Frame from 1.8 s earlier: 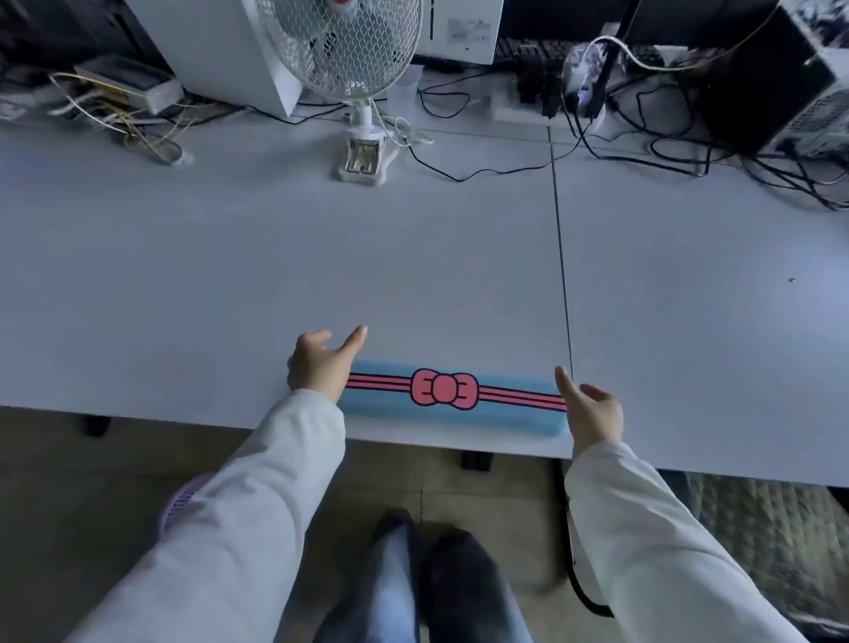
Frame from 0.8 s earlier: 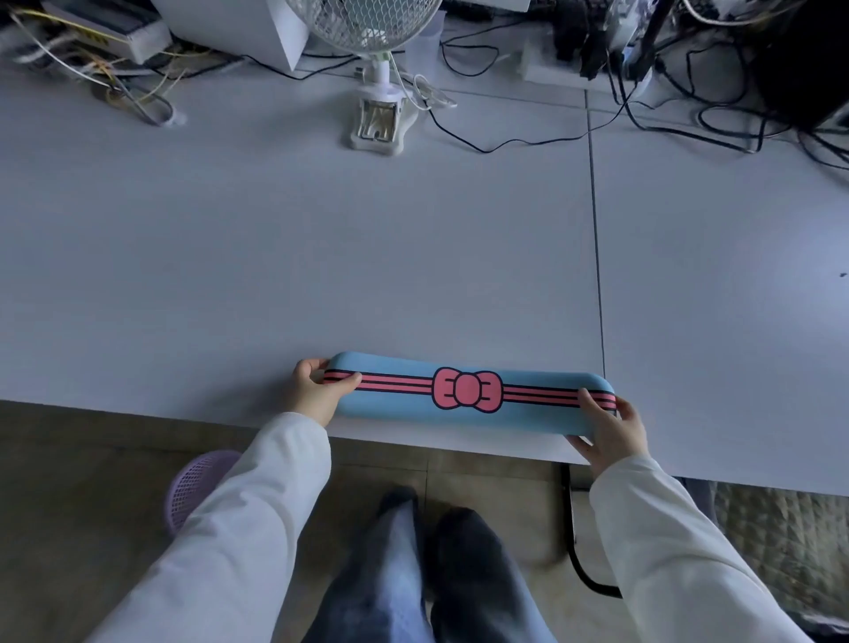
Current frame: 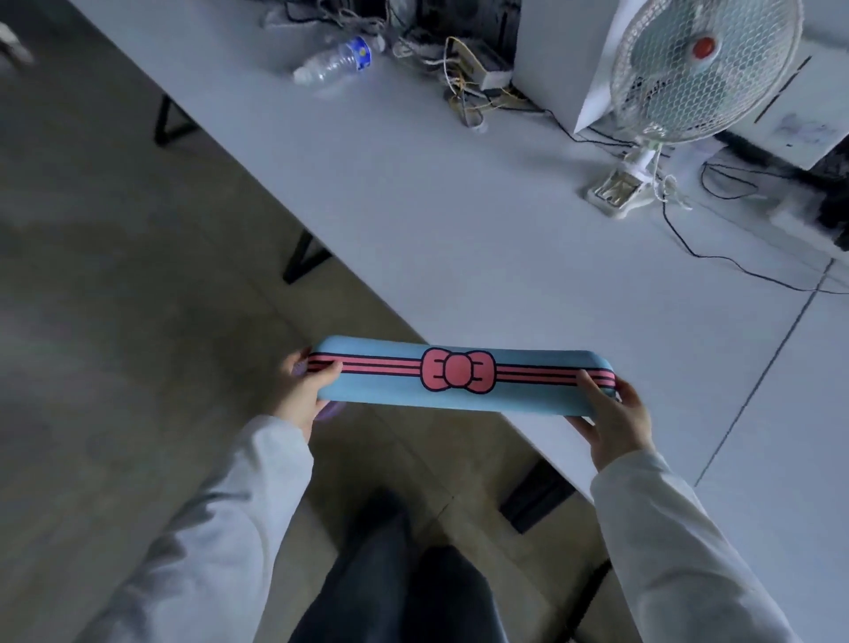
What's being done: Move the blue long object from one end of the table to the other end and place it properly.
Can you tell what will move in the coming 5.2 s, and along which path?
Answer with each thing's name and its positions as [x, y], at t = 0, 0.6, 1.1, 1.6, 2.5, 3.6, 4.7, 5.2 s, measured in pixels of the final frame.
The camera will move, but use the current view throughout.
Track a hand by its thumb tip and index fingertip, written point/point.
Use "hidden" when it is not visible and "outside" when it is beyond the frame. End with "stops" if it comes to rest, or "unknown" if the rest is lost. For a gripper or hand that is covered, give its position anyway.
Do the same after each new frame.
blue wrist rest with pink bow: [458, 373] [159, 423] outside outside outside outside outside outside
left hand: [342, 363]/[335, 352] outside outside outside outside outside outside outside
right hand: [579, 367]/[589, 363] [291, 352]/[311, 344] [23, 376]/[47, 367] outside outside outside outside outside

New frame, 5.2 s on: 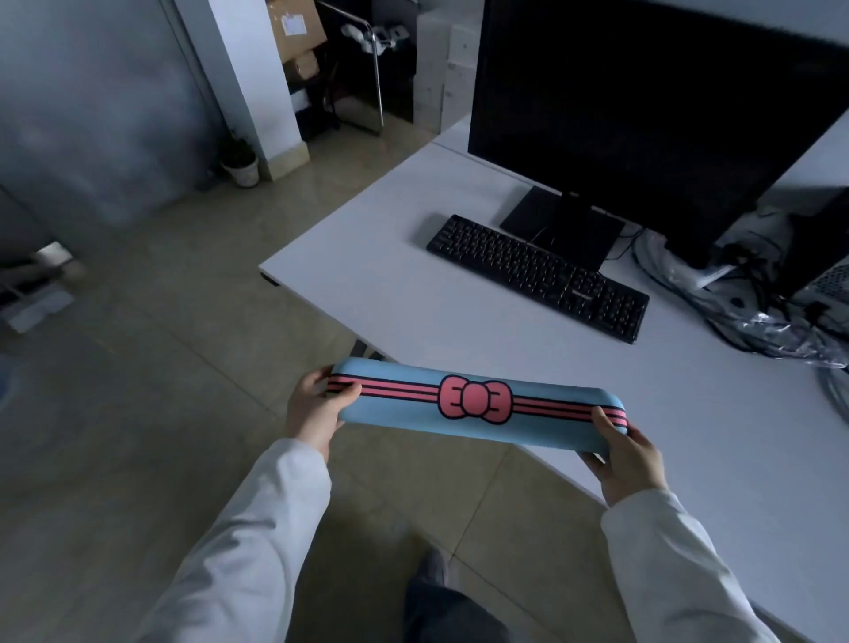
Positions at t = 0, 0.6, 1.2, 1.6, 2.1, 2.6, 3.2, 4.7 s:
blue wrist rest with pink bow: [475, 402] [517, 362] [499, 372] [497, 371] [494, 375] [495, 379] [498, 348] [505, 349]
left hand: [359, 383]/[341, 362] [435, 302]/[426, 287] [453, 291]/[448, 282] [456, 288]/[452, 279] [458, 280]/[448, 273] [458, 295]/[449, 285] [435, 286]/[426, 277] [495, 335]/[507, 314]
right hand: [592, 410]/[594, 412] [616, 382]/[620, 390] [568, 409]/[574, 425] [558, 411]/[558, 429] [573, 424]/[586, 461] [552, 415]/[552, 444] [578, 362]/[589, 376] [508, 323]/[519, 316]

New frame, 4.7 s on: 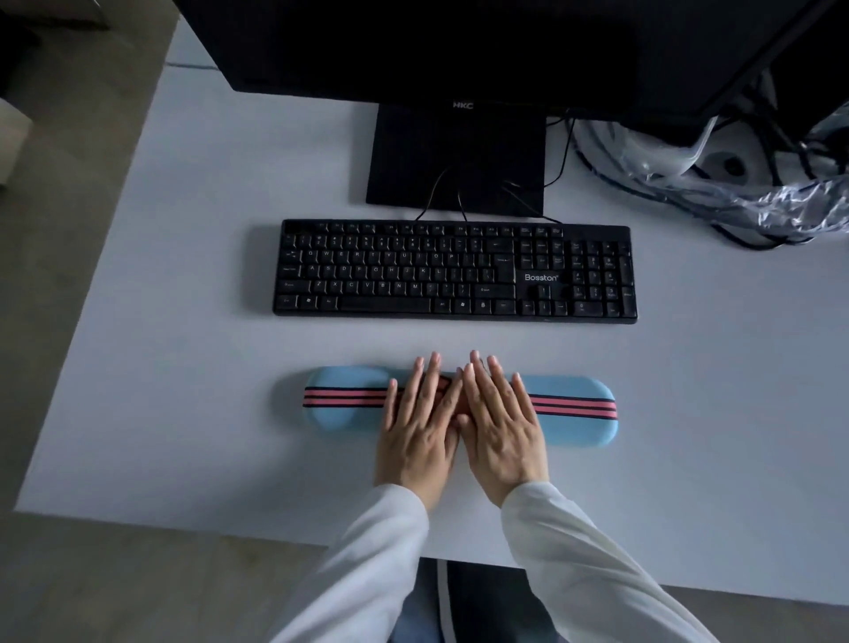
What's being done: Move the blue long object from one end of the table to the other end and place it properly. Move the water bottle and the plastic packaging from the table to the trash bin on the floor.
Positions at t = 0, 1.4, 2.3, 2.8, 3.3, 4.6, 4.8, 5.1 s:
left hand: [451, 414]/[452, 369] [356, 386]/[347, 369] outside outside outside outside outside outside
right hand: [463, 401]/[469, 364] [705, 495]/[726, 469] outside outside outside outside outside outside

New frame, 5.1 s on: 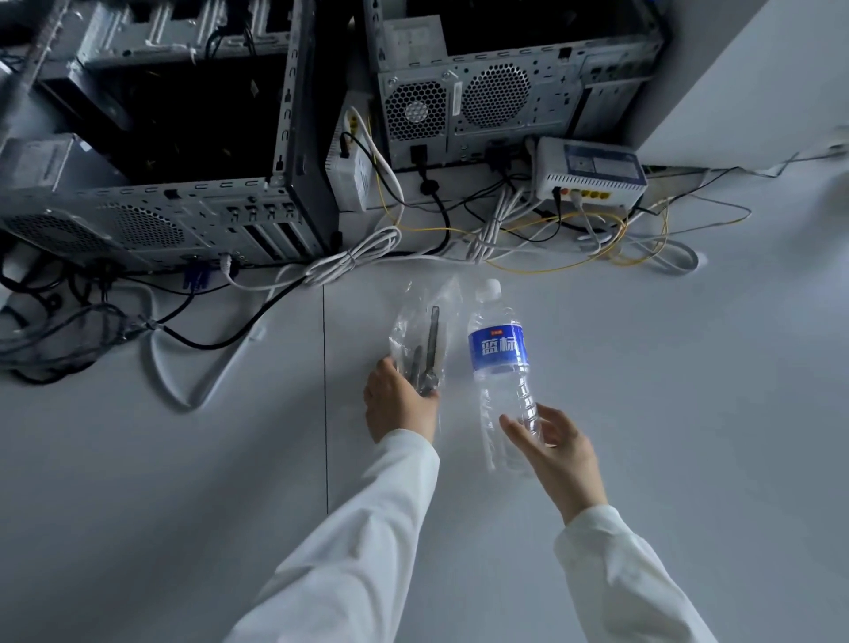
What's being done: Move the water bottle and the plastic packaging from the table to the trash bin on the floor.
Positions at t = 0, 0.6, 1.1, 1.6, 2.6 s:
clear water bottle with blue label: [501, 374] [503, 451] outside outside outside
clear plastic packaging: [424, 355] [427, 423] [526, 616] outside [622, 635]
left hand: [434, 384]/[396, 363] [437, 462]/[405, 423] outside/[500, 594] outside outside/[608, 622]
right hand: [498, 421]/[515, 407] [498, 506]/[516, 485] outside outside outside

